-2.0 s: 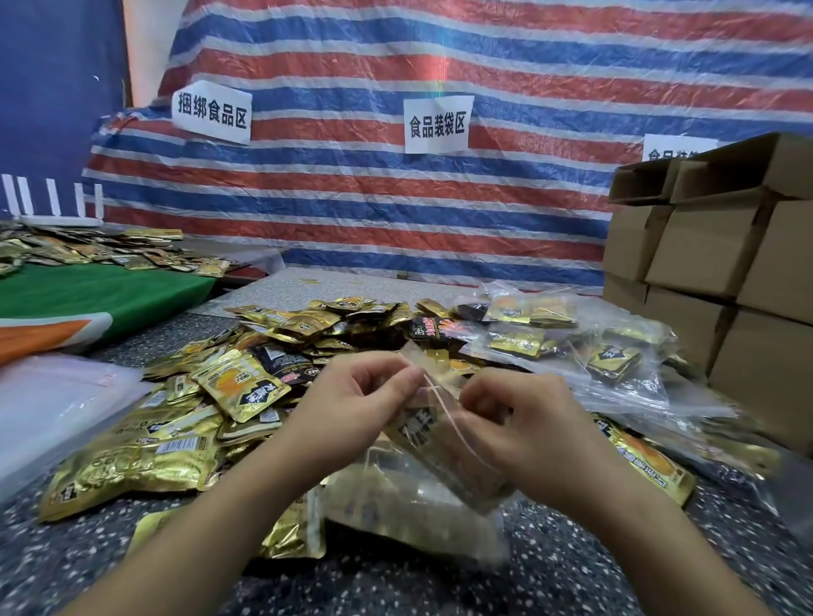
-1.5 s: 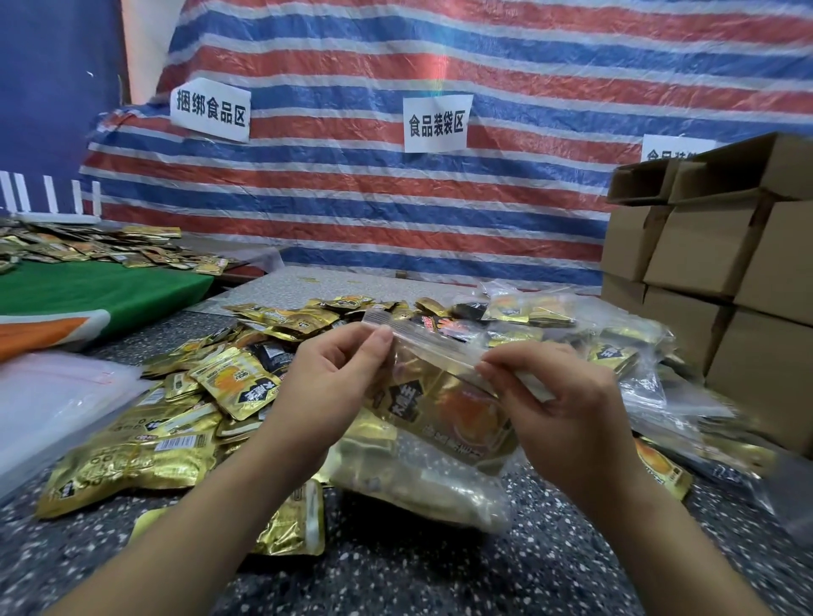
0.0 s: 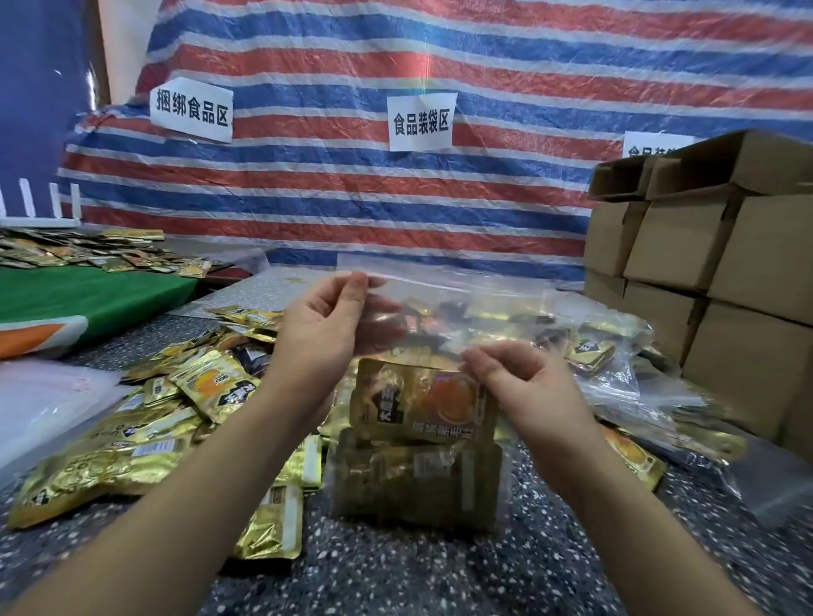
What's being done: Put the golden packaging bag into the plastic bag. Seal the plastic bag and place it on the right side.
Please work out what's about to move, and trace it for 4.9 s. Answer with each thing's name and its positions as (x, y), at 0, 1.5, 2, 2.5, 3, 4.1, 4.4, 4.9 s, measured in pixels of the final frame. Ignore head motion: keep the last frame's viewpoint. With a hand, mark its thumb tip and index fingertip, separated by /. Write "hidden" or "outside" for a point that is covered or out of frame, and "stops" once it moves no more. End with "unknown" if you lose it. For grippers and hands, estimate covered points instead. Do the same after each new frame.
clear zip plastic bag: (429, 394) (445, 404) (448, 399) (442, 396) (471, 461) (459, 527) (453, 558) (454, 563)
golden snack packet: (423, 401) (438, 411) (442, 416) (437, 443) (432, 511) (440, 546) (427, 584) (425, 589)
golden snack packet with barcode: (417, 483) (431, 495) (441, 491) (439, 500) hidden hidden hidden hidden
left hand: (361, 274)/(387, 285) (385, 347)/(402, 354) (383, 334)/(407, 367) (364, 294)/(392, 308) (390, 318)/(416, 362) (415, 429)/(406, 453) (416, 445)/(412, 470) (407, 441)/(404, 466)
right hand: (466, 351)/(456, 361) (464, 362)/(459, 370) (484, 336)/(465, 369) (518, 310)/(480, 347) (387, 321)/(433, 357) (407, 439)/(421, 465) (401, 455)/(410, 481) (401, 459)/(408, 483)

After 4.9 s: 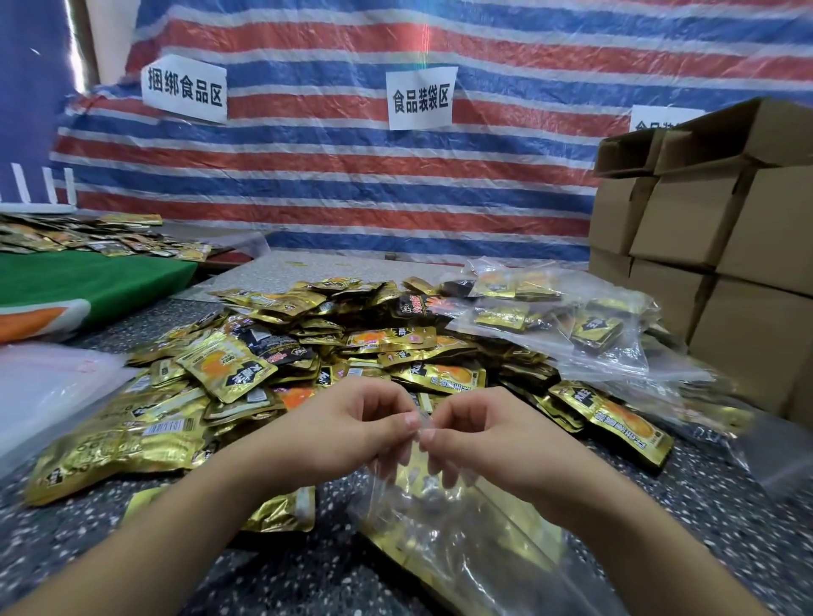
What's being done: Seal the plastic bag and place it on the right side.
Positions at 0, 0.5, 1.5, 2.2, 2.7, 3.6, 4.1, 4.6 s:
clear zip plastic bag: (470, 533) (471, 531) (468, 529) (469, 520) (457, 496) (415, 436) (457, 409) (449, 369)
golden snack packet: (442, 559) (444, 554) (438, 549) (443, 534) (444, 516) (420, 478) (462, 458) (445, 413)
left hand: (420, 416)/(418, 441) (421, 420)/(419, 443) (426, 406)/(423, 431) (425, 386)/(426, 418) (395, 350)/(397, 382) (339, 316)/(351, 345) (366, 319)/(393, 343) (315, 296)/(360, 315)
right hand: (414, 434)/(422, 457) (418, 433)/(426, 462) (424, 415)/(430, 443) (420, 402)/(426, 438) (425, 395)/(442, 429) (457, 405)/(474, 437) (515, 330)/(512, 346) (460, 381)/(439, 401)

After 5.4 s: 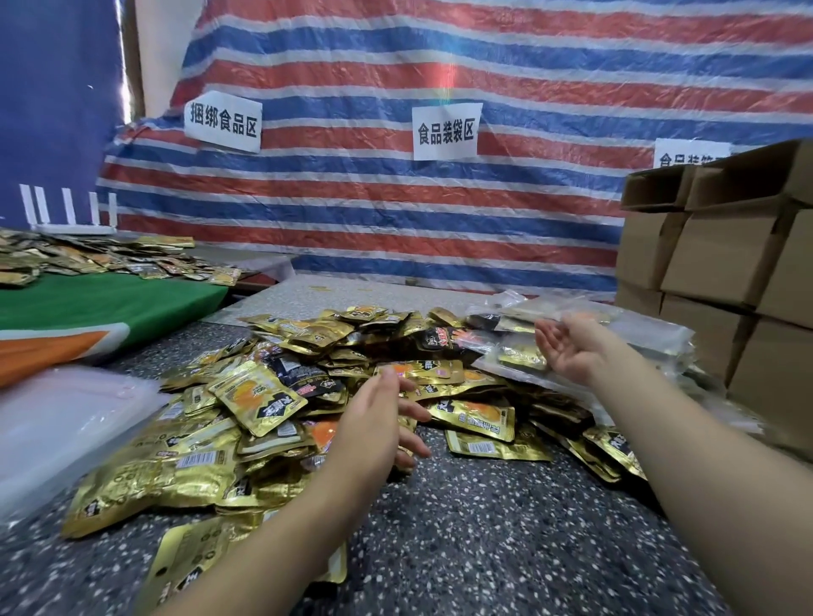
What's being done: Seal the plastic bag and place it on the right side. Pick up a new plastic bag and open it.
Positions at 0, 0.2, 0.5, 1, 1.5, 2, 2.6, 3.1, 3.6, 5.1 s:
golden snack packet: (552, 359) (563, 342) (576, 321) stops
clear zip plastic bag: (63, 425) (63, 425) (63, 425) (63, 425) outside outside outside (411, 353) (441, 442) (533, 451)
left hand: (387, 362)/(416, 385) (395, 376)/(417, 394) (400, 364)/(397, 436) (312, 300)/(332, 369) (134, 410)/(96, 416) (86, 420)/(76, 434) (94, 384)/(97, 406) (356, 288)/(383, 294) (344, 344)/(369, 348) (488, 444)/(470, 455)
right hand: (556, 317)/(537, 323) (540, 311)/(533, 322) (521, 358)/(520, 402) (498, 390)/(511, 469) (472, 409)/(484, 466) (467, 411)/(482, 468) (464, 414)/(481, 476) (461, 414)/(456, 422) (469, 417)/(464, 433) (473, 412)/(463, 422)

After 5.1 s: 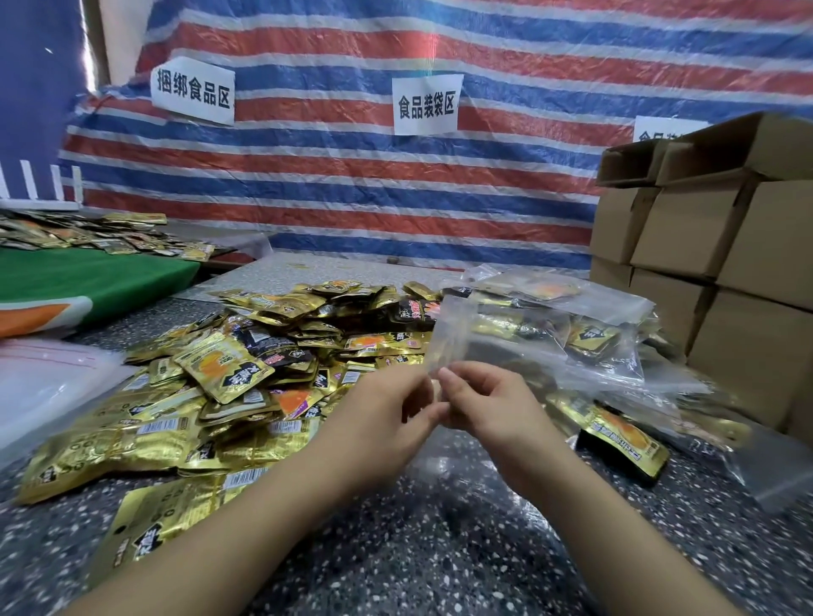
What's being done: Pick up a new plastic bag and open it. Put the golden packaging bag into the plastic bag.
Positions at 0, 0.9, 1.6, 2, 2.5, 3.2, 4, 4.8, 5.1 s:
clear zip plastic bag: (476, 400) (489, 416) (461, 404) (485, 419) (482, 420) (462, 485) (422, 498) (403, 485) (402, 480)
left hand: (448, 404)/(428, 414) (450, 432)/(412, 441) (384, 356)/(389, 384) (483, 461)/(454, 427) (424, 371)/(416, 390) (414, 366)/(392, 383) (393, 343)/(357, 393) (387, 370)/(360, 408) (390, 368)/(360, 407)
right hand: (434, 374)/(424, 384) (425, 408)/(426, 419) (491, 370)/(499, 392) (487, 370)/(483, 382) (521, 357)/(525, 373) (494, 369)/(483, 380) (501, 358)/(480, 387) (440, 356)/(449, 359) (437, 358)/(443, 361)

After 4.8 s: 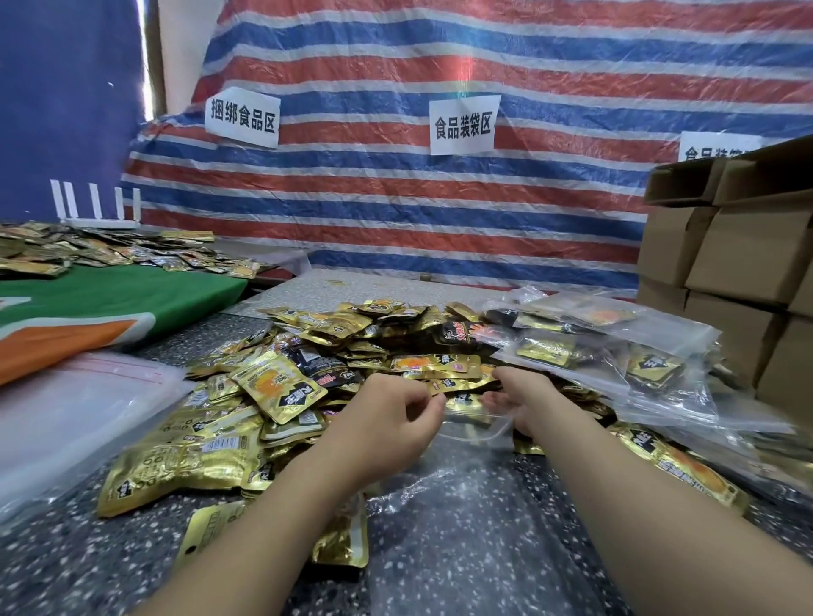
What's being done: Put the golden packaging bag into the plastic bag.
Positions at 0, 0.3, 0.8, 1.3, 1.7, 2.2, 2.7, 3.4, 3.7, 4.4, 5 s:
clear zip plastic bag: (464, 521) (462, 515) (460, 530) (469, 527) (466, 535) (470, 534) (480, 540) (472, 538) (474, 541) (463, 541) (488, 485)
golden snack packet: (473, 406) (473, 404) (492, 399) (490, 395) (515, 386) (557, 366) (549, 375) (530, 484) (536, 496) (498, 532) (494, 469)
left hand: (444, 397)/(416, 436) (447, 395)/(416, 435) (447, 394)/(416, 437) (448, 398)/(421, 440) (448, 402)/(418, 442) (454, 402)/(427, 434) (461, 390)/(441, 435) (457, 365)/(438, 426) (474, 376)/(438, 434) (459, 356)/(429, 409) (453, 366)/(464, 386)
right hand: (487, 380)/(495, 383) (484, 382)/(489, 384) (513, 412)/(506, 435) (492, 391)/(495, 399) (535, 389)/(520, 397) (574, 358)/(563, 361) (553, 383)/(549, 352) (519, 448)/(499, 423) (524, 457)/(498, 433) (498, 454)/(505, 462) (556, 375)/(539, 361)

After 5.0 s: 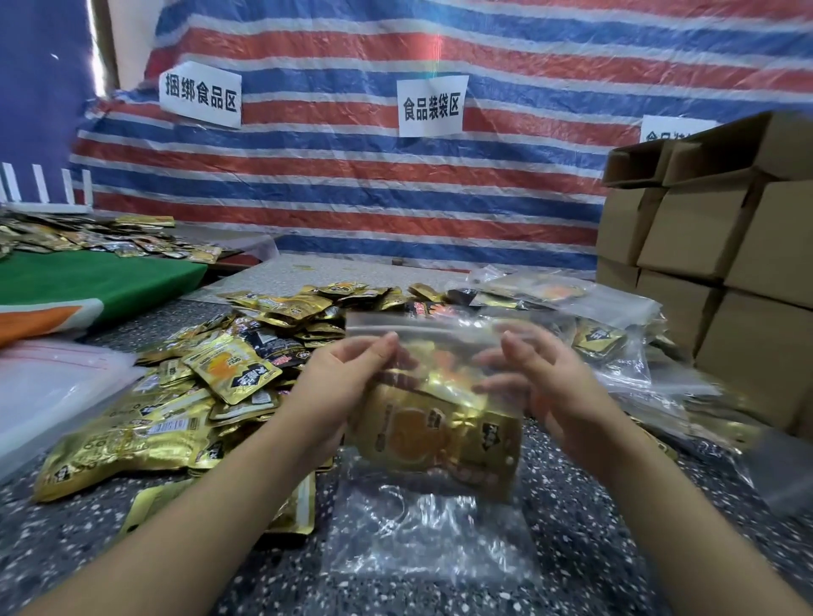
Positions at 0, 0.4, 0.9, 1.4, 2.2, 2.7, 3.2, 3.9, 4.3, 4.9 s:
clear zip plastic bag: (429, 451) (432, 427) (431, 460) (429, 472) (429, 485) (429, 485) (432, 483) (427, 488) (425, 489) (429, 473)
golden snack packet: (436, 436) (433, 463) (431, 497) (433, 499) (438, 501) (441, 501) (440, 501) (433, 500) (432, 501) (434, 514)
golden snack packet: hidden hidden hidden hidden (383, 355) (387, 357) (385, 344) (490, 324) (459, 382) (481, 397)
left hand: (398, 340)/(409, 359) (378, 323)/(401, 343) (376, 337)/(386, 339) (393, 349)/(387, 384) (395, 408)/(407, 392) (394, 403)/(394, 407) (396, 399)/(397, 395) (404, 376)/(408, 364) (422, 382)/(420, 369) (405, 343)/(410, 355)
right hand: (488, 343)/(482, 333) (478, 367)/(471, 375) (474, 410)/(461, 401) (482, 412)/(465, 417) (375, 353)/(380, 342) (378, 365)/(374, 353) (399, 346)/(390, 346) (502, 327)/(502, 302) (466, 387)/(450, 358) (465, 368)/(455, 354)

